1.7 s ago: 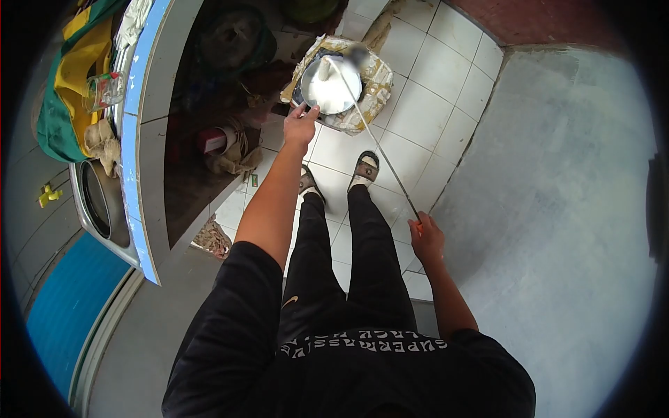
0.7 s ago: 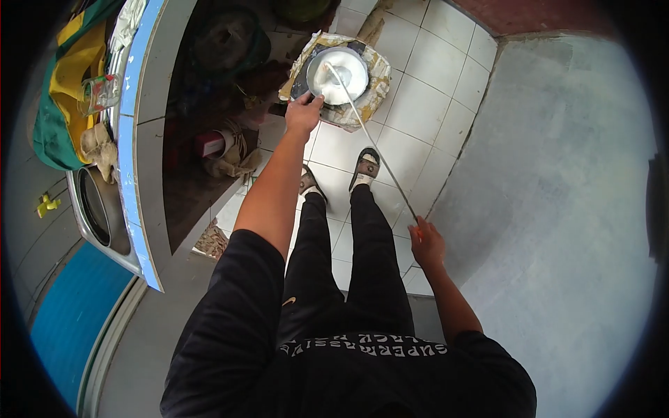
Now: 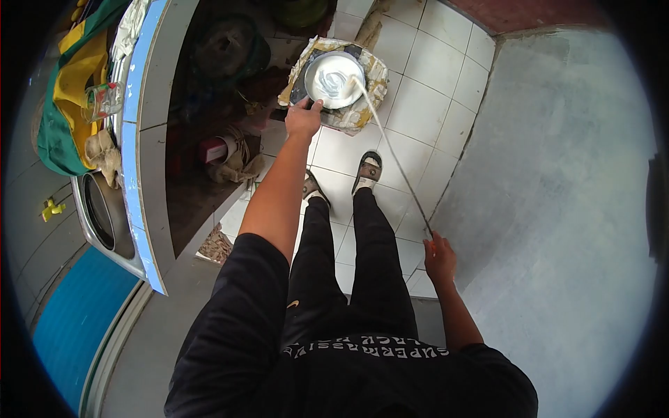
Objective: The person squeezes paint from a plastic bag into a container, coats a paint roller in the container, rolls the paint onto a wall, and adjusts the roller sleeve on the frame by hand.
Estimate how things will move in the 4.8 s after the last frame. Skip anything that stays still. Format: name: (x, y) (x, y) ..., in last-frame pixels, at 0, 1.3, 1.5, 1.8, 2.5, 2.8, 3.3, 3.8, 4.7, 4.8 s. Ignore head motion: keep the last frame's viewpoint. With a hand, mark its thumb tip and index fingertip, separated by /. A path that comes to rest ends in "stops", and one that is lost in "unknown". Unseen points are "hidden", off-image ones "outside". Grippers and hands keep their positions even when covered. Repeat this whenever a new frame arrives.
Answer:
long paint roller with orange handle: (397, 162) (376, 156) (397, 156) (375, 155) (406, 146) (378, 148) (377, 151) (382, 147) (391, 141) (374, 145)
right hand: (424, 240)/(431, 231) (414, 229)/(420, 219) (426, 234)/(433, 224) (416, 227)/(422, 217) (434, 227)/(441, 217) (421, 222)/(426, 211) (420, 226)/(426, 215) (420, 229)/(427, 216) (422, 221)/(428, 209) (418, 224)/(423, 212)

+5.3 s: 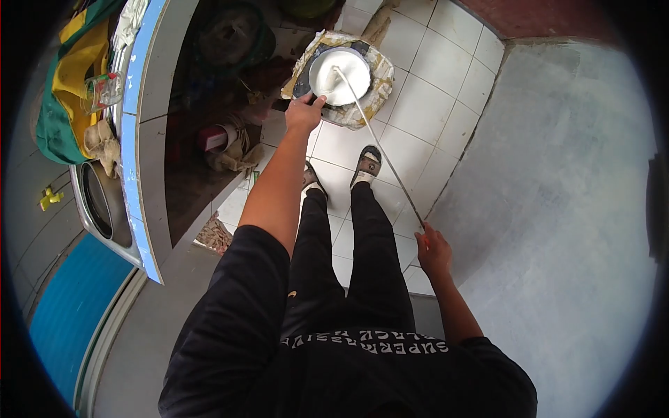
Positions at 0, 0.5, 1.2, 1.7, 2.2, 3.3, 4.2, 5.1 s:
long paint roller with orange handle: (385, 155) (394, 160) (397, 151) (413, 174) (398, 178) (379, 159) (395, 156) (382, 167)
right hand: (420, 233)/(427, 222) (428, 236)/(433, 224) (430, 230)/(433, 220) (443, 239)/(434, 219) (426, 251)/(421, 230) (398, 245)/(406, 220) (408, 249)/(418, 227) (406, 249)/(413, 228)

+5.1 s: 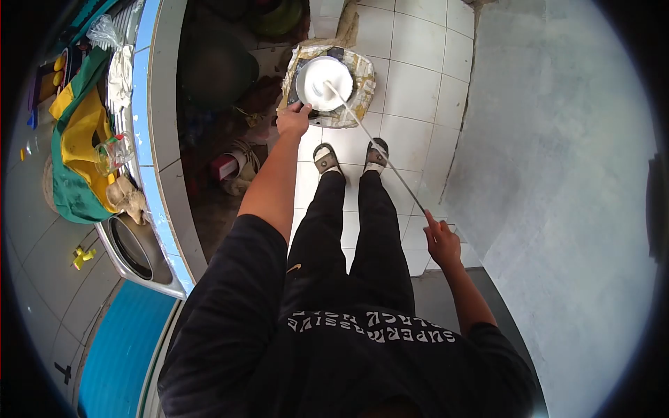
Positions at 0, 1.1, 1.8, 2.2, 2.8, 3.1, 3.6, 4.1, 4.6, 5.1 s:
long paint roller with orange handle: (384, 158) (394, 175) (396, 175) (399, 189) (393, 186) (390, 181) (402, 211) (495, 240) (505, 303) (471, 316)
left hand: (310, 105)/(300, 102) (310, 106)/(300, 102) (308, 107)/(298, 106) (334, 149)/(331, 149) (351, 157)/(352, 167) (356, 157)/(354, 164) (370, 166)/(364, 170) (417, 173)/(407, 169) (497, 221)/(485, 208) (491, 272)/(483, 259)
right hand: (423, 227)/(425, 207) (428, 236)/(426, 212) (428, 247)/(427, 223) (423, 255)/(425, 229) (416, 262)/(421, 235) (415, 256)/(421, 230) (417, 271)/(414, 244) (473, 301)/(471, 274) (474, 336)/(477, 315) (447, 332)/(447, 318)

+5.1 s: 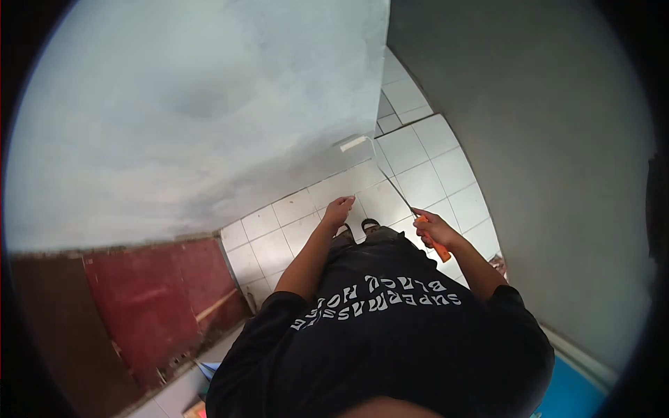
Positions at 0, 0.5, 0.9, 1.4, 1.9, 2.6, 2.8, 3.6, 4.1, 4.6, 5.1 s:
long paint roller with orange handle: (396, 190) (393, 194) (389, 201) (321, 214) (281, 241) (202, 264) (207, 254) (176, 274) (187, 275) (190, 276) (200, 270)
left hand: (353, 197)/(353, 201) (352, 201)/(349, 205) (332, 198)/(329, 200) (273, 214)/(272, 216) (246, 233)/(248, 232) (203, 256)/(205, 253) (200, 256)/(202, 254) (206, 253)/(210, 250) (207, 258)/(209, 256) (206, 257)/(209, 255) (202, 254)/(205, 252)
right hand: (415, 225)/(413, 211) (400, 226)/(402, 213) (389, 231)/(397, 234) (319, 246)/(327, 247) (283, 277)/(287, 278) (202, 296)/(209, 297) (206, 281)/(213, 284) (180, 312)/(186, 314) (195, 308)/(200, 310) (197, 308)/(205, 308) (205, 303)/(214, 299)

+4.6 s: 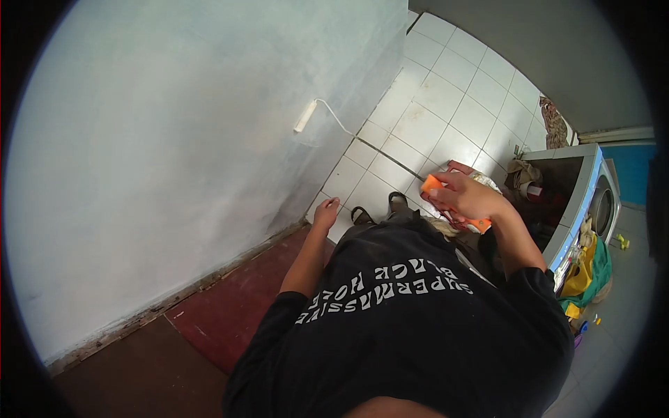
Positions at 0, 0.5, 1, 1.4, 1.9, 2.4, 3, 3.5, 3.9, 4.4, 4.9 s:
long paint roller with orange handle: (385, 156) (390, 143) (395, 138) (398, 131) (401, 123) (401, 123) (376, 162) (364, 171) (357, 179) (350, 179) (349, 187)
left hand: (339, 199)/(337, 200) (329, 203)/(328, 205) (329, 211)/(327, 211) (331, 212)/(328, 213) (331, 210)/(328, 211) (334, 213)/(330, 214) (335, 218)/(330, 216) (321, 231)/(319, 230) (321, 232)/(319, 230) (319, 237)/(317, 235) (319, 238)/(317, 236)
right hand: (426, 188)/(426, 193) (428, 175)/(425, 176) (438, 169)/(434, 170) (436, 159)/(432, 159) (435, 149)/(433, 153) (422, 138)/(425, 142) (389, 175)/(405, 188) (401, 199)/(416, 210) (400, 207)/(409, 218) (374, 192)/(388, 203) (372, 199)/(385, 210)

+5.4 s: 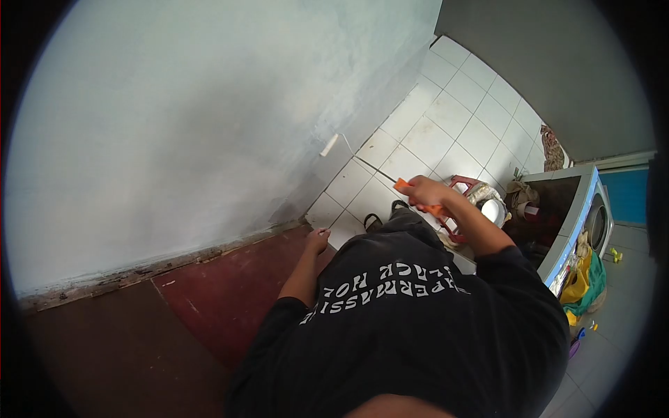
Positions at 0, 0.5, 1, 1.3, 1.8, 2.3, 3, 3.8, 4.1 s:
long paint roller with orange handle: (379, 172) (382, 174) (387, 175) (374, 178) (378, 179) (376, 180) (360, 189) (362, 192) (366, 189)
right hand: (402, 190)/(411, 200) (411, 197)/(419, 208) (429, 207)/(437, 220) (387, 194)/(395, 202) (407, 203)/(414, 212) (413, 205)/(420, 216) (380, 205)/(386, 212) (393, 214)/(400, 221) (405, 214)/(408, 224)

